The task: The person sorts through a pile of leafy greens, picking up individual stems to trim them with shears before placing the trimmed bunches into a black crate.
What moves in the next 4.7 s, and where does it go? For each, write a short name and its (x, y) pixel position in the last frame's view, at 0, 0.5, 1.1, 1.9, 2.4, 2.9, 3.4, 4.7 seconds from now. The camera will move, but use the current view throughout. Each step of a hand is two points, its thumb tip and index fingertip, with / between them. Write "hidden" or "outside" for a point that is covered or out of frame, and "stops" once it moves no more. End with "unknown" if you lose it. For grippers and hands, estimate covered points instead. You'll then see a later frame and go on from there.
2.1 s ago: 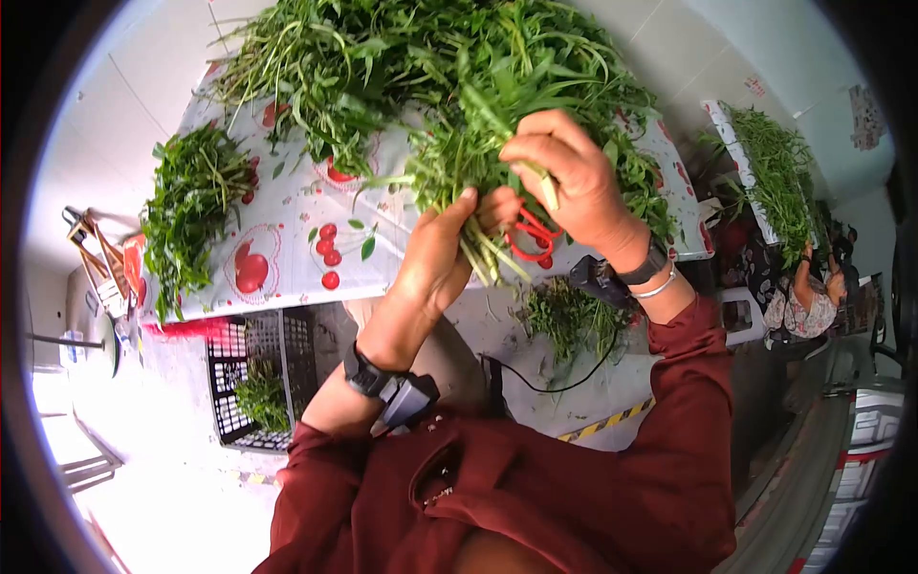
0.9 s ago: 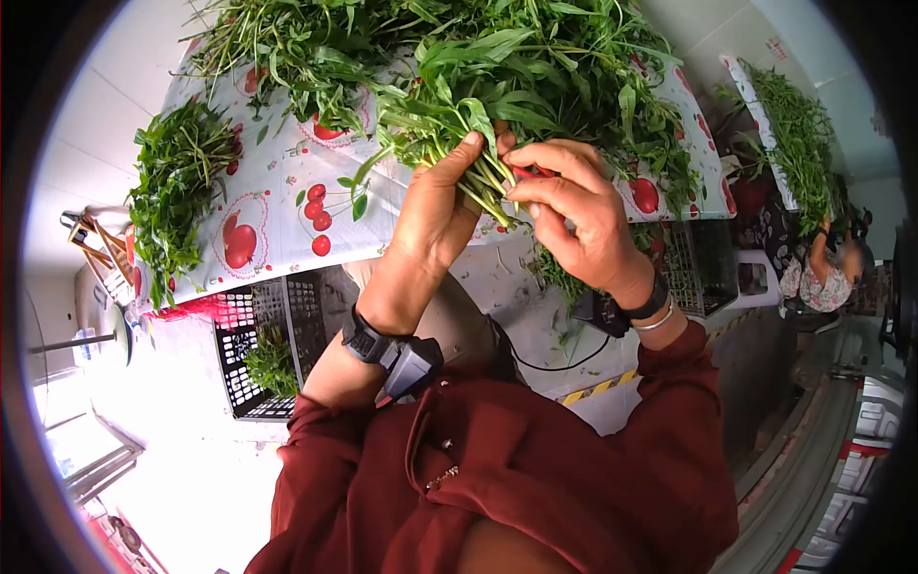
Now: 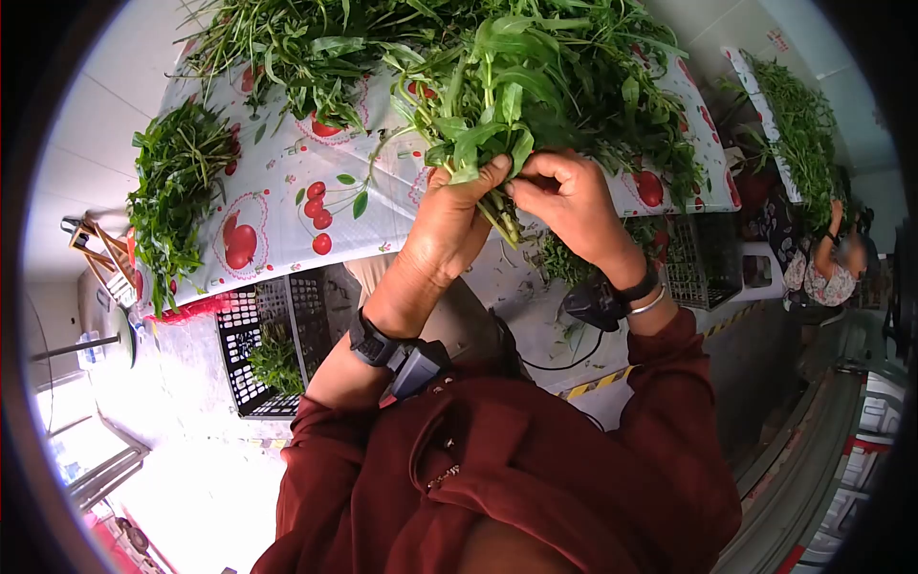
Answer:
thick bunch of leafy greens: (473, 126) (461, 124) (442, 124) (442, 113) (424, 99) (438, 107) (451, 114) (445, 100)
left hand: (500, 155)/(506, 138) (479, 149)/(491, 132) (458, 133)/(477, 128) (454, 127)/(490, 122) (421, 109)/(453, 95) (447, 120)/(479, 112) (467, 128)/(491, 136) (444, 112)/(472, 115)
right hand: (518, 184)/(521, 180) (516, 174)/(517, 179) (514, 179)/(515, 174) (515, 185)/(503, 178) (596, 177)/(591, 173) (519, 185)/(518, 171) (551, 205)/(542, 202) (590, 228)/(588, 222)

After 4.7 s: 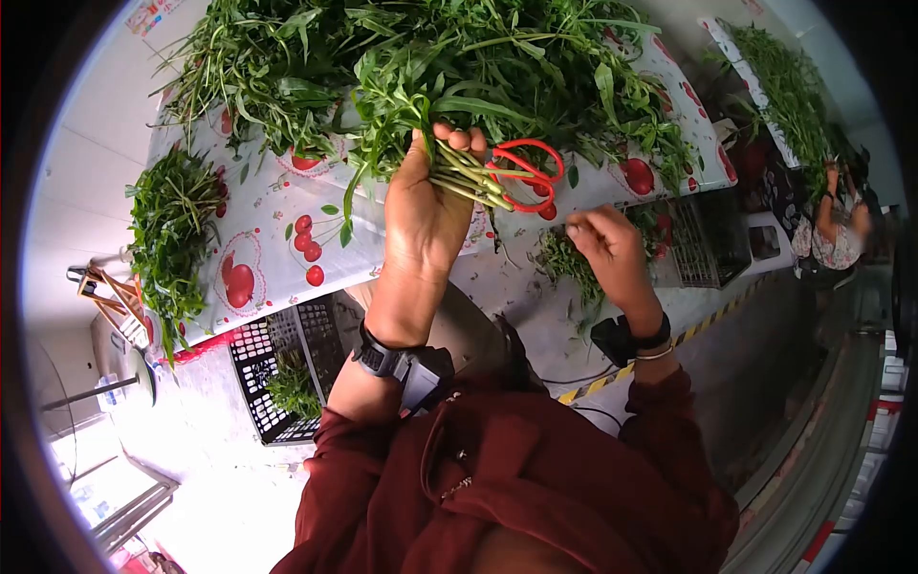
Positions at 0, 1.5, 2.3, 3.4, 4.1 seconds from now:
thick bunch of leafy greens: (407, 121) (395, 132) (384, 137) (383, 124) (387, 142)
left hand: (410, 132)/(436, 132) (410, 129)/(432, 130) (391, 133)/(410, 144) (404, 131)/(429, 139) (406, 141)/(427, 142)
right hand: (577, 227)/(575, 221) (506, 195)/(505, 182) (480, 228)/(467, 195) (587, 228)/(590, 222) (492, 213)/(509, 207)

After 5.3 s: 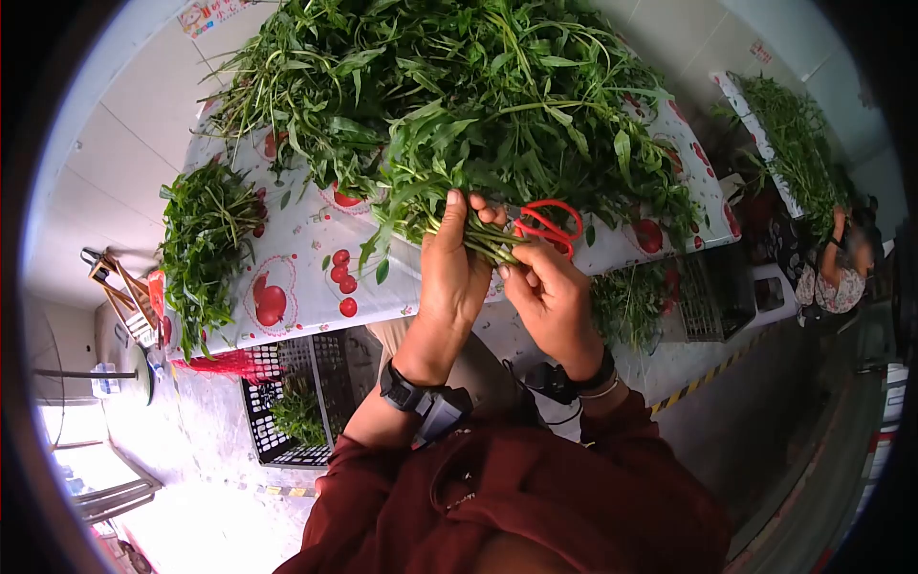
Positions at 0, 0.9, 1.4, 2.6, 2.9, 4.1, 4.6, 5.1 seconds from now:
red-handled shears: (536, 225) (549, 226) (474, 269) (551, 240) (458, 273) (498, 206) (497, 204) (546, 202)
thick bunch of leafy greens: (430, 179) (479, 169) (477, 159) (452, 150) (386, 151) (205, 219) (213, 219) (213, 215)
left hand: (448, 194)/(474, 202) (509, 197)/(508, 220) (523, 197)/(523, 189) (502, 206)/(516, 172) (415, 157)/(415, 137) (207, 217)/(222, 194) (222, 214)/(225, 186) (215, 231)/(227, 172)
right hand: (509, 271)/(516, 254) (516, 275)/(515, 251) (527, 255)/(525, 239) (539, 229)/(561, 229) (521, 227)/(510, 187) (551, 249)/(546, 245) stops

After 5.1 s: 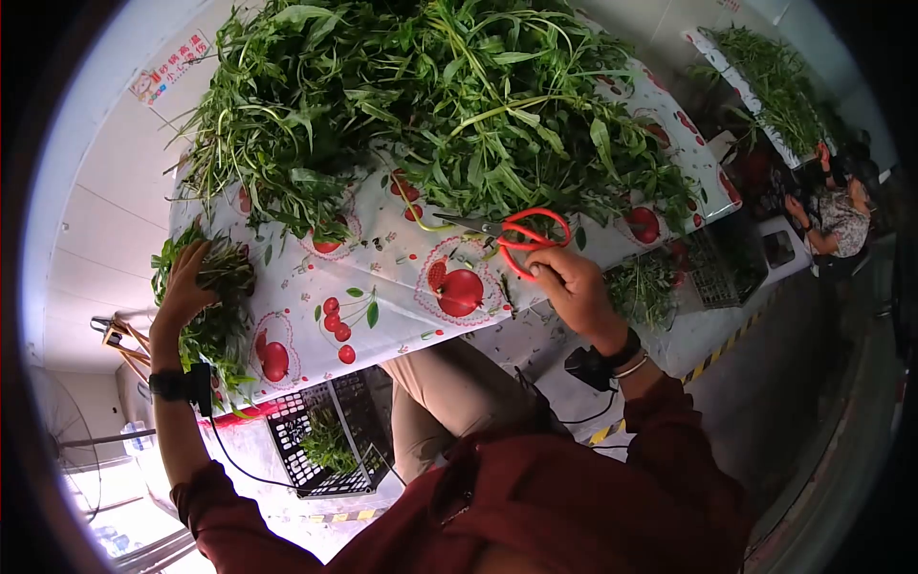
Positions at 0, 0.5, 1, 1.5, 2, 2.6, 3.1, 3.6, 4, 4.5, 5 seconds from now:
red-handled shears: (514, 234) (524, 255) (511, 296) (497, 300) (480, 313) (480, 313) (480, 313) (480, 313) (491, 287) (510, 282) (590, 287)
thin bunch of green stems: hidden hidden hidden (506, 123) (496, 114) (471, 156) (436, 258) (435, 262) stops
left hand: (207, 300)/(206, 240) (366, 302)/(360, 317) (417, 296)/(408, 316) (417, 297)/(408, 318) (415, 302)/(406, 324) (413, 298)/(403, 315) (380, 271)/(399, 268) (381, 276)/(398, 275) stops
right hand: (541, 271)/(534, 263) (539, 272)/(536, 268) (535, 273)/(532, 269) (536, 266)/(531, 265) (521, 103)/(516, 91) (529, 144)/(532, 130) (488, 242)/(472, 232) (520, 198)/(508, 186) (533, 245)/(530, 235) (556, 254)/(540, 234) (610, 286)/(610, 273)

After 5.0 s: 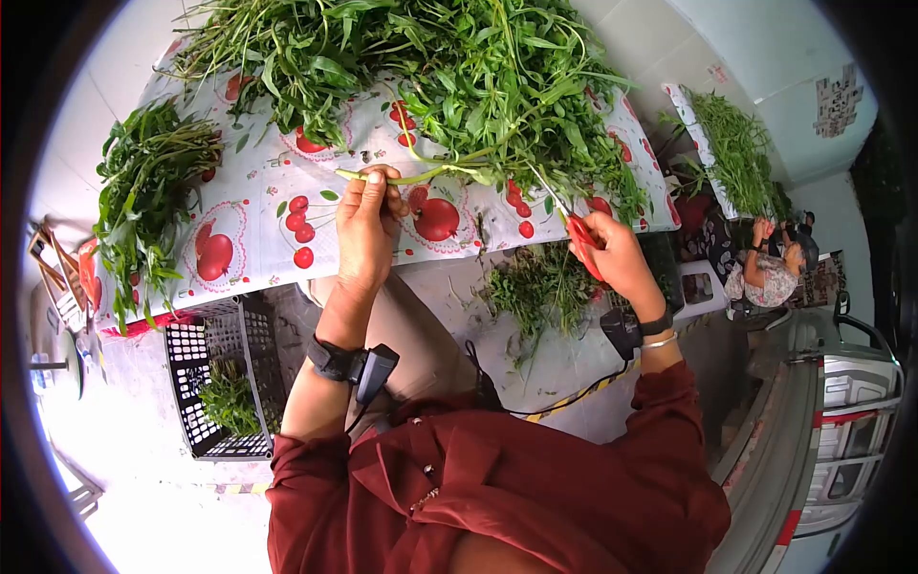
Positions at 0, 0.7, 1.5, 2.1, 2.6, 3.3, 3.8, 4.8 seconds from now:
red-handled shears: (574, 227) (563, 238) (538, 206) (589, 215) (578, 221) stops
thin bunch of green stems: (435, 171) (431, 172) (427, 172) (413, 159) (416, 163) (418, 172) (408, 180) (408, 186)
left hand: (374, 173)/(392, 177) (372, 172)/(391, 176) (369, 173)/(387, 176) (347, 177)/(363, 176) (349, 176)/(365, 176) (372, 173)/(386, 173) (381, 178)/(392, 169) (395, 178)/(407, 178)
right hand: (576, 244)/(578, 233) (584, 239)/(569, 257) (543, 210)/(546, 231) (589, 214)/(598, 214) (587, 189)/(595, 189) (563, 75)/(561, 67) (473, 86)/(473, 80) (484, 96)/(485, 92)

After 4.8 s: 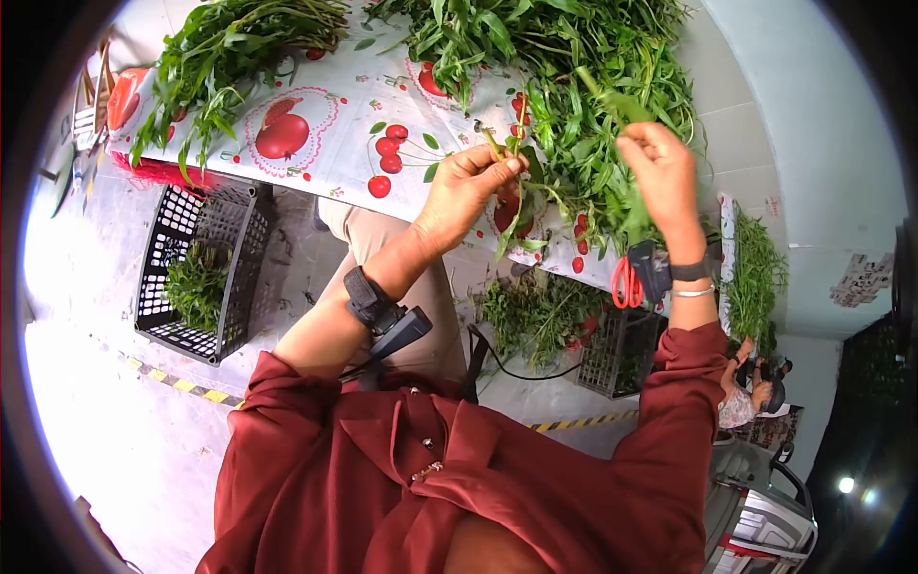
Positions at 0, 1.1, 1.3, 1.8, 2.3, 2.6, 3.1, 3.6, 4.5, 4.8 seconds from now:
thin bunch of green stems: (525, 178) (524, 179) (515, 175) (533, 180) (518, 165) (521, 167) (520, 163) (510, 155) (520, 176) (519, 174)
left hand: (514, 164)/(521, 170) (516, 165)/(519, 173) (514, 165)/(512, 174) (516, 172)/(522, 163) (463, 131)/(478, 127) (466, 131)/(483, 128) (481, 136)/(498, 135) (488, 141)/(506, 135) (502, 145)/(510, 150) (488, 141)/(497, 137)
right hand: (622, 142)/(624, 139) (535, 158)/(538, 144) (512, 147)/(517, 135) (591, 126)/(600, 129) (687, 248)/(689, 253) (658, 226)/(668, 209) (523, 182)/(541, 158) (505, 151)/(512, 144) (520, 143)/(519, 135) (551, 87)/(556, 87)

